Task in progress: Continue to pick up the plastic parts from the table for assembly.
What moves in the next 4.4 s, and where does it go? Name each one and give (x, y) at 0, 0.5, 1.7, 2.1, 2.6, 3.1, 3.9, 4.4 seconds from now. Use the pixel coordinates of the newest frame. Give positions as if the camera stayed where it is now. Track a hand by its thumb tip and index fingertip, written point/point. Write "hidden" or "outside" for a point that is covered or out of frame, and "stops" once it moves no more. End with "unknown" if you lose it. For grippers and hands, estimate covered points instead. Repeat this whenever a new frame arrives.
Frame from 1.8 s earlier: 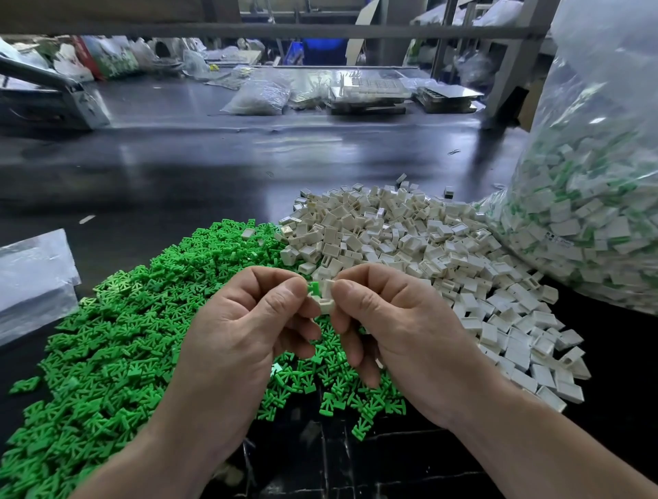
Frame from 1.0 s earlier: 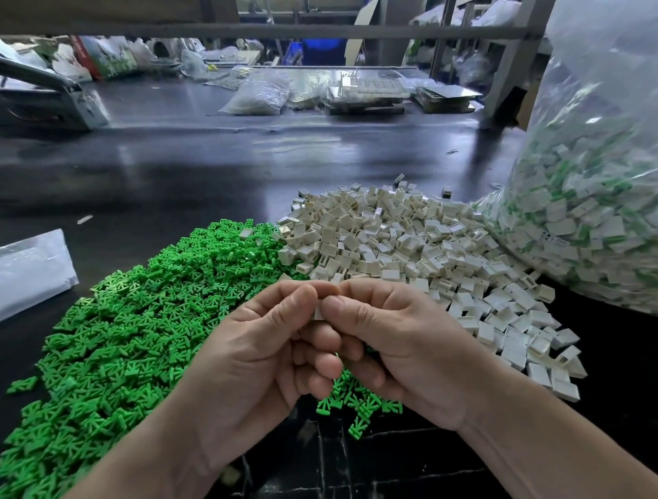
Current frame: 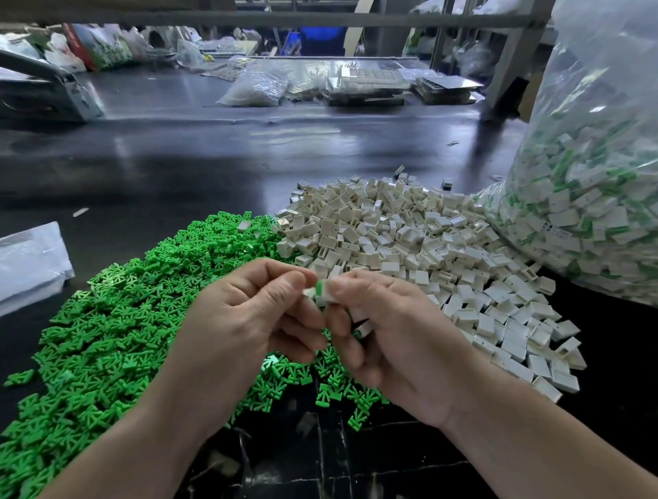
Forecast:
bunch of white and green plastic parts: (363, 329) (394, 310) (377, 332) (384, 315) (377, 325) (371, 334) hidden hidden
white plastic housing: (326, 291) (385, 286) (363, 311) hidden hidden hidden hidden hidden
white plastic housing: hidden (311, 308) (339, 306) (347, 284) (335, 282) (323, 289) (317, 297) (321, 295)
green plastic clip: hidden hidden hidden hidden (276, 310) (297, 282) (309, 295) (311, 293)
left hand: (300, 281)/(317, 284) (316, 315)/(315, 308) (339, 317)/(342, 292) (276, 295)/(237, 279) (283, 307)/(276, 309) (303, 292)/(300, 281) (312, 289)/(307, 295) (315, 284)/(345, 274)
right hand: (324, 286)/(332, 310) (359, 267)/(357, 267) (334, 296)/(324, 302) (345, 299)/(322, 277) (334, 290)/(332, 283) (321, 294)/(319, 299) (317, 296)/(321, 317) (326, 292)/(315, 312)

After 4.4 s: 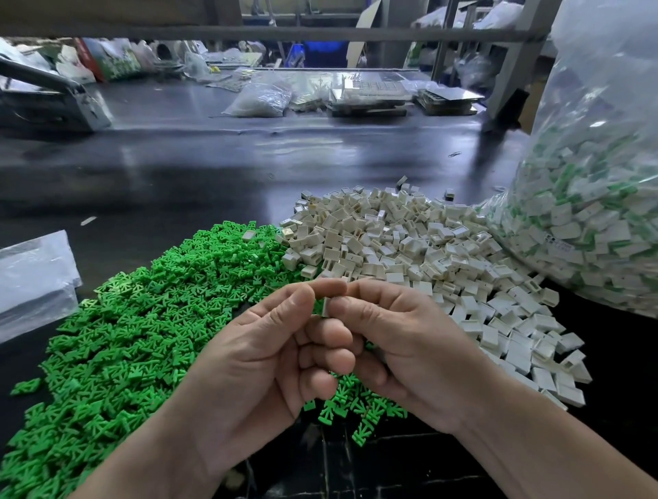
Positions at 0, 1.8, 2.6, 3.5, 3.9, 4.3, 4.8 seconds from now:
bunch of white and green plastic parts: hidden (366, 350) (391, 325) (376, 338) stops
white plastic housing: hidden hidden (338, 320) (337, 311) (337, 311) (333, 313) (329, 303)
left hand: (322, 298)/(351, 287) (345, 312)/(354, 311) (296, 326)/(305, 307) (293, 296)/(271, 255) (231, 321)/(183, 294) (269, 320)/(274, 319) (300, 294)/(305, 297)
right hand: (331, 304)/(321, 324) (327, 298)/(320, 321) (354, 312)/(351, 285) (334, 297)/(332, 305) (336, 297)/(335, 305) (333, 308)/(328, 318) (327, 306)/(322, 305)

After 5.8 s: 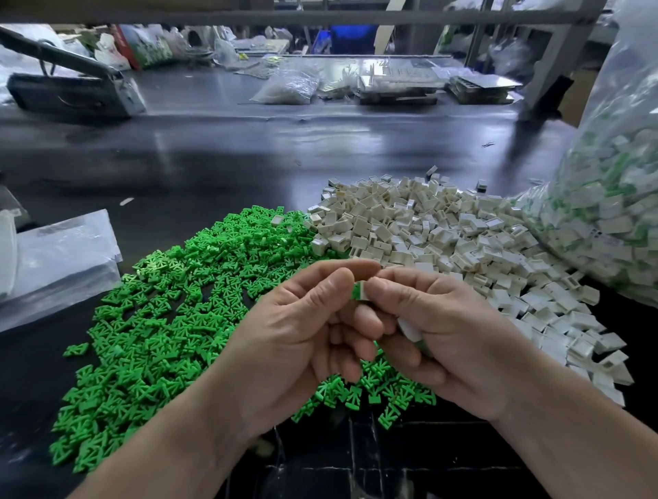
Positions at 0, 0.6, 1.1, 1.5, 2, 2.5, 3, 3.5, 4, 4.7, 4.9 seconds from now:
bunch of white and green plastic parts: (409, 329) (405, 333) (407, 335) (400, 334) (405, 330) (422, 316) (398, 336) (411, 331) (414, 326) (401, 337) (400, 335)
white plastic housing: (363, 291) (357, 291) (369, 294) (379, 296) (391, 299) hidden hidden hidden hidden hidden hidden
green plastic clip: (356, 291) (352, 293) (360, 292) (367, 291) (375, 290) hidden hidden hidden hidden hidden hidden
white plastic housing: hidden hidden hidden hidden hidden (353, 291) (360, 294) (369, 297) (374, 285) (354, 291) (356, 291)
left hand: (354, 278)/(381, 272) (350, 277)/(377, 278) (358, 278)/(378, 270) (356, 280)/(376, 273) (299, 263)/(311, 263) (336, 306)/(349, 289) (375, 311)/(375, 268) (348, 331)/(335, 302) (319, 290)/(334, 284) (327, 288)/(340, 268) (338, 291)/(346, 285)
right hand: (368, 290)/(361, 319) (362, 292)/(340, 310) (360, 282)/(346, 304) (353, 276)/(361, 315) (373, 283)/(376, 294) (382, 266)/(381, 279) (355, 280)/(350, 305) (362, 290)/(362, 286) (371, 276)/(372, 297) (352, 290)/(359, 307) (352, 287)/(364, 311)

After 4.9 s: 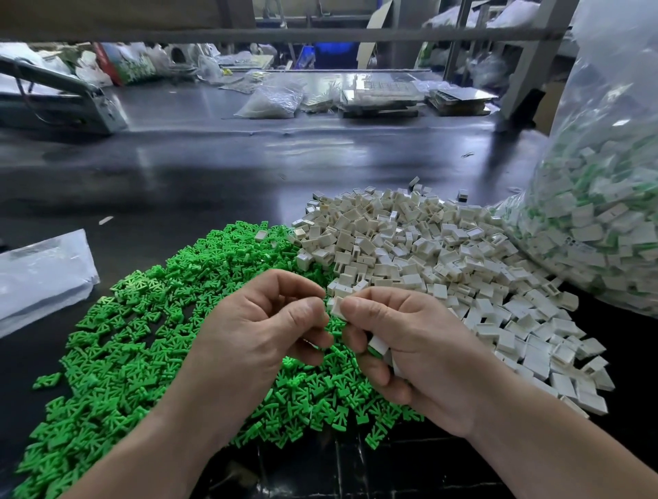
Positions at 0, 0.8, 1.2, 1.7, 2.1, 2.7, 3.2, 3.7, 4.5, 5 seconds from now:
bunch of white and green plastic parts: (383, 351) (376, 350) (376, 352) (384, 358) (386, 354) (399, 342) (414, 325) (400, 344) (406, 347) (406, 336)
white plastic housing: (338, 308) (336, 310) (333, 308) (337, 317) (337, 310) (362, 298) hidden hidden hidden hidden
green plastic clip: hidden (328, 308) (323, 307) (329, 316) (338, 306) (349, 293) hidden hidden hidden hidden
white plastic housing: hidden hidden hidden hidden hidden hidden (338, 310) (346, 300) (362, 318) (359, 294)
left hand: (320, 308)/(328, 301) (325, 300)/(324, 306) (323, 285)/(333, 295) (334, 306)/(358, 302) (344, 308)/(362, 295) (321, 288)/(335, 285) (338, 332)/(343, 324) (342, 322)/(343, 297) (339, 320)/(330, 292) (315, 329)/(308, 330)
right hand: (335, 304)/(347, 328) (333, 306)/(338, 331) (335, 307)/(337, 329) (339, 314)/(326, 329) (340, 305)/(325, 322) (356, 297)/(365, 324) (375, 292)/(371, 280) (350, 300)/(347, 303) (359, 327)/(362, 325) (359, 299)/(362, 300)

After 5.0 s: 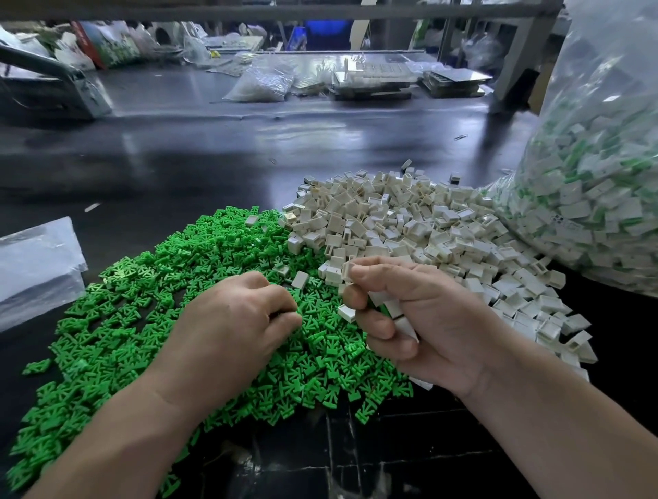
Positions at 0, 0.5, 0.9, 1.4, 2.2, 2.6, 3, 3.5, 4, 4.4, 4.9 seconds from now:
bunch of white and green plastic parts: (395, 313) (387, 319) (383, 322) (375, 332) (377, 333) (379, 337) (382, 338) (383, 338) (379, 333) (414, 287) (398, 310)
white plastic housing: (347, 273) (339, 278) (333, 283) (325, 286) (328, 285) (327, 291) (327, 293) (328, 288) (329, 282) hidden hidden
green plastic clip: hidden (292, 277) (294, 259) (303, 268) (318, 284) (317, 291) (318, 293) hidden hidden hidden hidden
left hand: (306, 309)/(300, 312) (309, 290)/(300, 297) (308, 281)/(304, 258) (313, 279)/(315, 287) (315, 270)/(315, 286) (312, 273)/(351, 276) (315, 276)/(349, 279) (338, 292)/(347, 278) (326, 275)/(350, 271) (345, 308)/(356, 262) (332, 301)/(340, 286)
right hand: (348, 277)/(351, 279) (337, 281)/(334, 287) (332, 285)/(331, 291) (325, 283)/(325, 297) (331, 284)/(325, 296) (333, 290)/(315, 302) (330, 292)/(312, 301) (333, 285)/(313, 301) (331, 280)/(316, 307) (390, 238)/(380, 244) (356, 277)/(349, 271)

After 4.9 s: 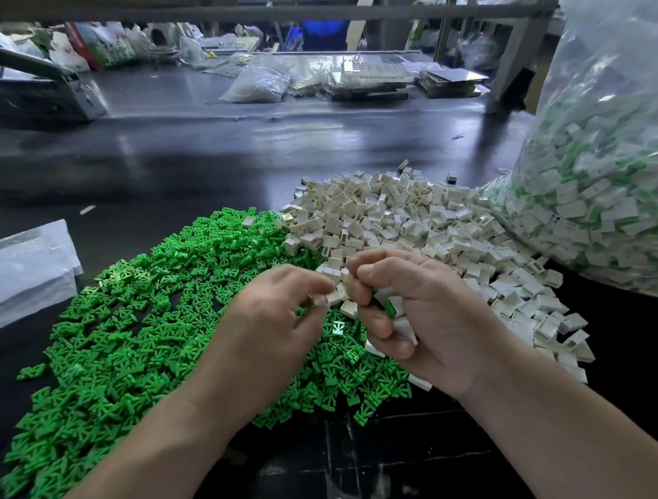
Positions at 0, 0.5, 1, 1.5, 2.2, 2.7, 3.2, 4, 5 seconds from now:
bunch of white and green plastic parts: (396, 312) (394, 329) (383, 325) (383, 328) (370, 335) (372, 333) (372, 341) (373, 340) (398, 295)
white plastic housing: (323, 299) (347, 296) (338, 289) (338, 284) (325, 288) (324, 284) (321, 296) hidden hidden
left hand: (330, 303)/(337, 287) (307, 310)/(297, 274) (301, 317)/(297, 319) (302, 294)/(300, 299) (307, 285)/(316, 280) (310, 274)/(326, 278) (311, 272)/(340, 280) (333, 292)/(340, 276) (320, 303)/(319, 251)
right hand: (354, 279)/(347, 273) (332, 277)/(349, 293) (334, 285)/(343, 297) (333, 280)/(341, 295) (325, 284)/(321, 299) (328, 281)/(323, 299) (325, 291)/(307, 305) (325, 285)/(311, 307) (374, 263)/(367, 254)

